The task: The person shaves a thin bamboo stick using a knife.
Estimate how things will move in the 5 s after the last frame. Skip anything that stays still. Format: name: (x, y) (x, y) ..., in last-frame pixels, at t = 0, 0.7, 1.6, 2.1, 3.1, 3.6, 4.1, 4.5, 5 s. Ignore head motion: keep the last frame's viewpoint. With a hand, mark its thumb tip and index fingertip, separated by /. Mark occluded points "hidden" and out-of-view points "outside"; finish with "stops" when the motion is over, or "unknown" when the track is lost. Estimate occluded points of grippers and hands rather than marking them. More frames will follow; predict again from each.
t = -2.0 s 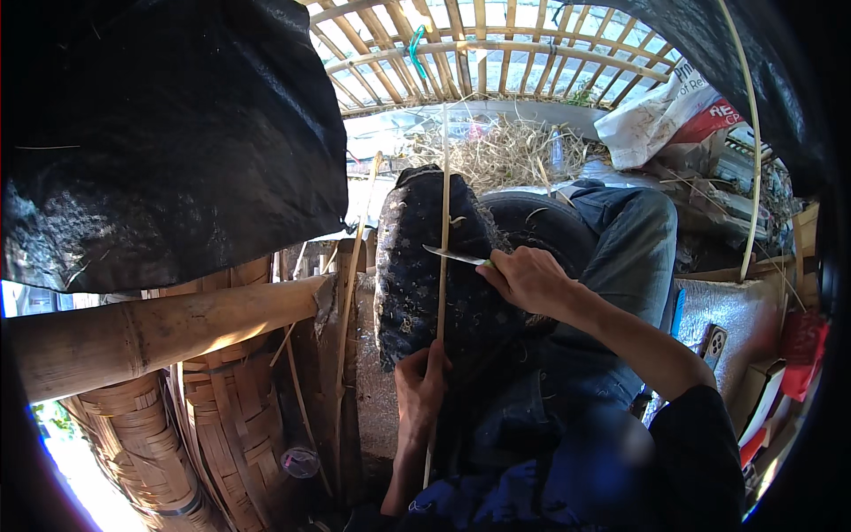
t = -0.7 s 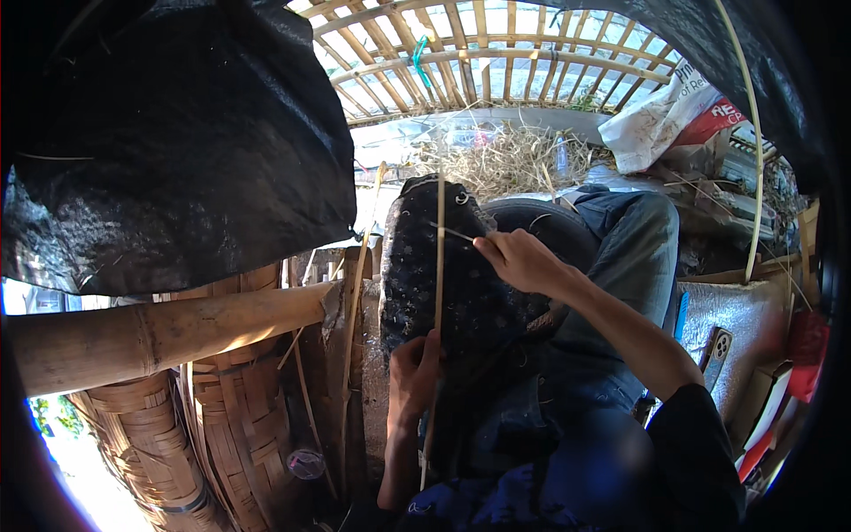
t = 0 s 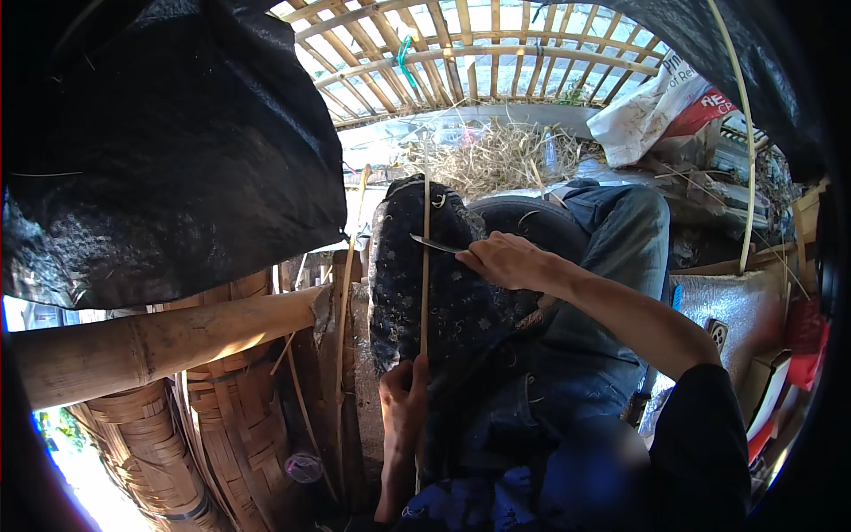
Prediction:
knife with green handle: (449, 249) (438, 255) (449, 278) (436, 231) (466, 245) (450, 194) (448, 237) (456, 259) (453, 245)
left hand: (423, 358)/(427, 383) (420, 372)/(417, 401) (421, 331)/(429, 361) (418, 353)/(428, 377) (435, 348)/(433, 370) (425, 326)/(425, 351) (428, 374)/(430, 407) (431, 353)/(434, 384) (427, 333)/(434, 365)
right hand: (460, 254)/(489, 266) (446, 262)/(474, 267) (464, 286)/(490, 287) (448, 240)/(474, 245) (481, 248)/(496, 257) (465, 195)/(485, 211) (466, 237)/(481, 246) (471, 258)/(492, 269) (468, 246)/(482, 253)

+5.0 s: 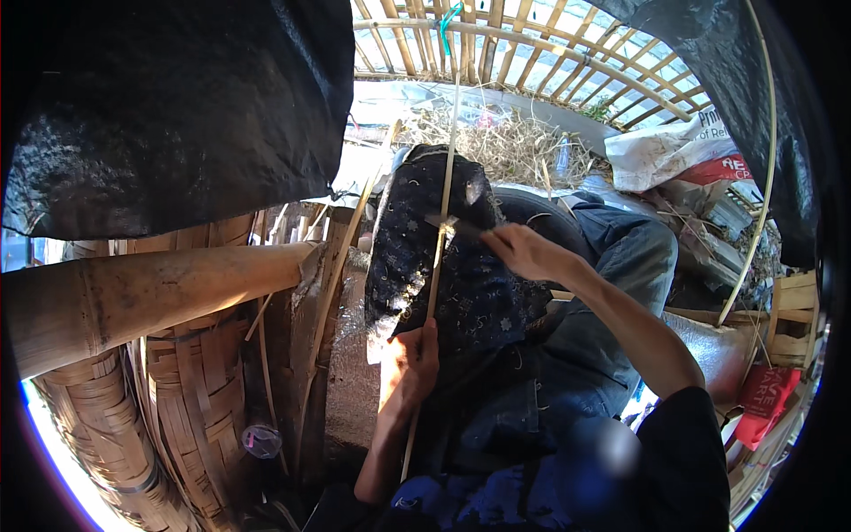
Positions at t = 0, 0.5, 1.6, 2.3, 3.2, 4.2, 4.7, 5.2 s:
knife with green handle: (469, 230) (471, 210) (471, 217) (470, 260) (475, 240) (461, 261) (484, 193) (519, 188)
left hand: (430, 319)/(430, 354) (417, 362)/(421, 393) (423, 319)/(417, 353) (426, 320)/(424, 347) (432, 322)/(428, 349) (422, 347)/(425, 381) (416, 381)/(424, 404) (426, 350)/(422, 384)
right hand: (487, 235)/(496, 245) (487, 217)/(502, 228) (484, 226)/(498, 239) (486, 263)/(501, 274) (498, 245)/(509, 255) (476, 274)/(502, 280) (496, 208)/(517, 233) (536, 196)/(539, 214)

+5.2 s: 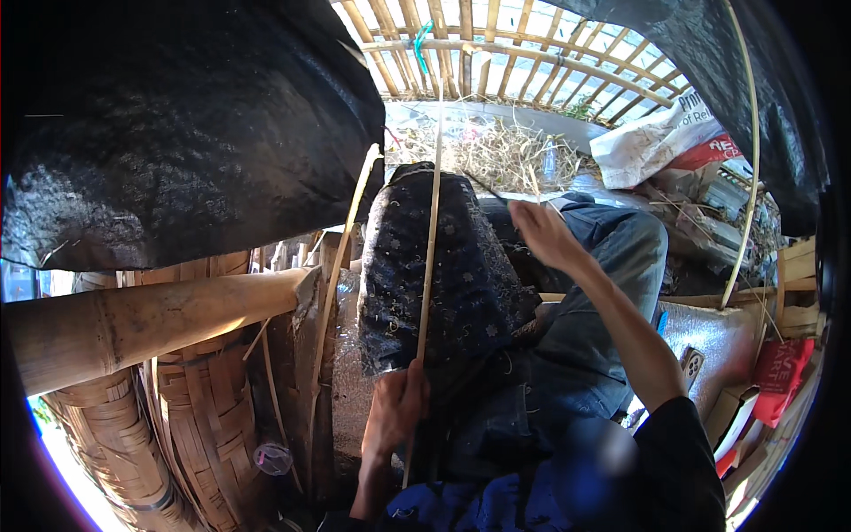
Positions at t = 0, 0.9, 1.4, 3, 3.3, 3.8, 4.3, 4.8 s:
knife with green handle: (497, 197) (448, 180) (479, 159) (443, 243) (446, 257) (444, 218) (457, 220) (437, 230)
thin bamboo stick: (427, 286) (428, 303) (450, 300) (424, 287) (430, 293) (435, 298) (424, 295) (421, 308)
left hand: (418, 361)/(417, 395) (413, 397)/(407, 434) (430, 409)/(429, 437) (420, 325)/(417, 353) (429, 335)/(424, 359) (428, 364)/(423, 385) (416, 359)/(422, 395) (413, 373)/(420, 409)
right hand: (514, 203)/(521, 220) (457, 193)/(475, 196) (451, 186)/(463, 188) (459, 258)/(483, 269) (454, 263)/(484, 280) (448, 226)/(472, 244) (473, 230)/(486, 243) (451, 241)/(474, 248)

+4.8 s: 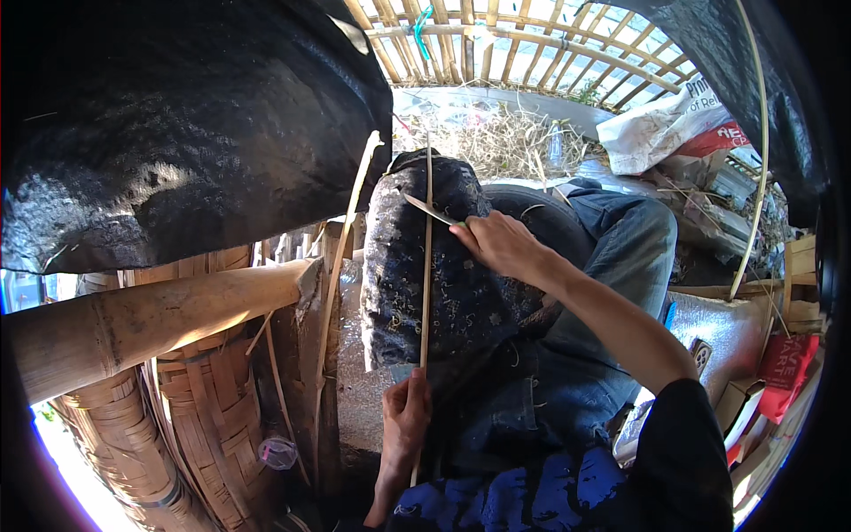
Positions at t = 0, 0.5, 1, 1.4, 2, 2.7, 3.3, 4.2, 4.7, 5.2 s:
knife with green handle: (441, 218) (474, 158) (468, 137) (468, 153) (474, 217) (468, 237) (465, 203) (467, 275) (461, 190) (457, 269)
thin bamboo stick: (425, 299) (431, 297) (436, 287) (435, 295) (436, 285) (440, 294) (433, 296) (439, 300) (431, 297) (430, 296)
left hand: (418, 366)/(425, 402) (423, 379)/(432, 410) (428, 373)/(431, 397) (428, 377)/(429, 398) (428, 370)/(430, 390) (431, 368)/(429, 388) (432, 338)/(423, 359) (430, 338)/(428, 358) (418, 347)/(430, 379) (416, 346)/(425, 379)
right hand: (456, 229)/(481, 237) (481, 161)/(494, 181) (476, 135)/(484, 149) (479, 152)/(494, 169) (495, 210)/(511, 232) (483, 242)/(498, 252) (479, 207)/(494, 212) (485, 274)/(502, 285) (478, 193)/(497, 208) (478, 275)/(490, 281)

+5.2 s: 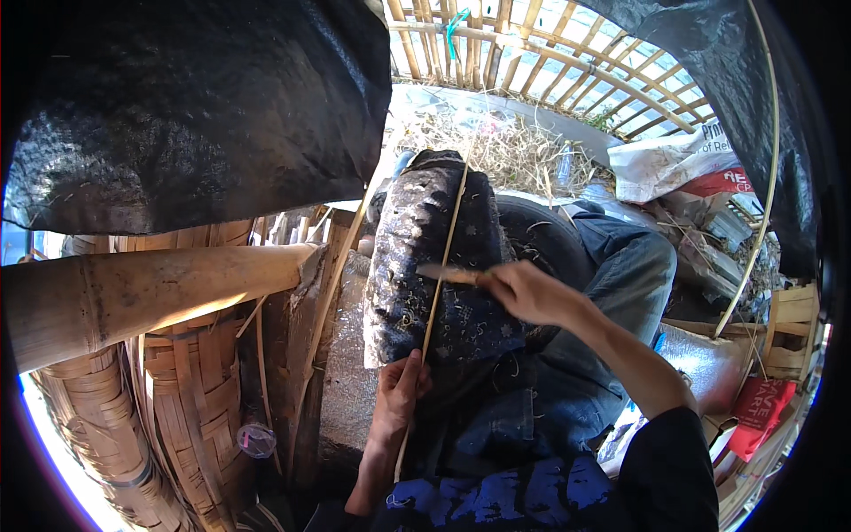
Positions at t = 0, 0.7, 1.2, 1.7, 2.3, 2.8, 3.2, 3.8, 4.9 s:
knife with green handle: (464, 275) (449, 278) (476, 211) (464, 208) (472, 240) (470, 236) (451, 181) (444, 200) (457, 186)
thin bamboo stick: (435, 299) (429, 303) (427, 281) (434, 294) (441, 298) (437, 295) (417, 271) (415, 281) (436, 283)
left hand: (416, 348)/(421, 382) (412, 344)/(418, 376) (416, 356)/(423, 380) (418, 351)/(425, 384) (427, 356)/(430, 390) (425, 358)/(431, 391) (405, 328)/(411, 366) (408, 329)/(408, 368) (423, 347)/(424, 374)
right hand: (485, 283)/(494, 291) (469, 283)/(484, 292) (488, 220)/(500, 239) (477, 216)/(491, 233) (487, 240)/(500, 261) (484, 240)/(495, 259) (463, 182)/(482, 207) (457, 204)/(481, 223) (469, 184)/(488, 206)

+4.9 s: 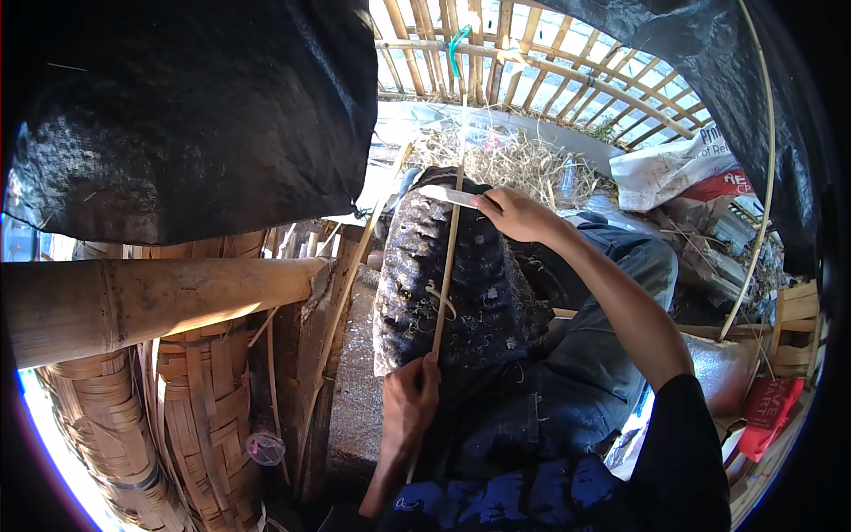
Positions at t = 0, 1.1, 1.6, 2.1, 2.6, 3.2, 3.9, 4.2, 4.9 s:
knife with green handle: (464, 199) (482, 199) (453, 252) (465, 219) (475, 203) (464, 243) (475, 231) (474, 274) (480, 203)
thin bamboo stick: (444, 293) (432, 276) (431, 273) (415, 279) (430, 280) (433, 289) (445, 289) stops
left hand: (431, 354)/(432, 381) (424, 339)/(419, 367) (424, 322)/(419, 345) (406, 351)/(405, 372) (420, 357)/(417, 382) (425, 357)/(422, 387) (438, 335)/(433, 369) (444, 336)/(437, 368) (437, 342)/(430, 367)
right hand: (475, 198)/(494, 218) (496, 206)/(509, 224) (467, 251)/(483, 267) (480, 226)/(495, 243) (488, 203)/(504, 223) (477, 250)/(494, 258) (483, 234)/(507, 255) (489, 263)/(503, 283) (487, 205)/(508, 225)

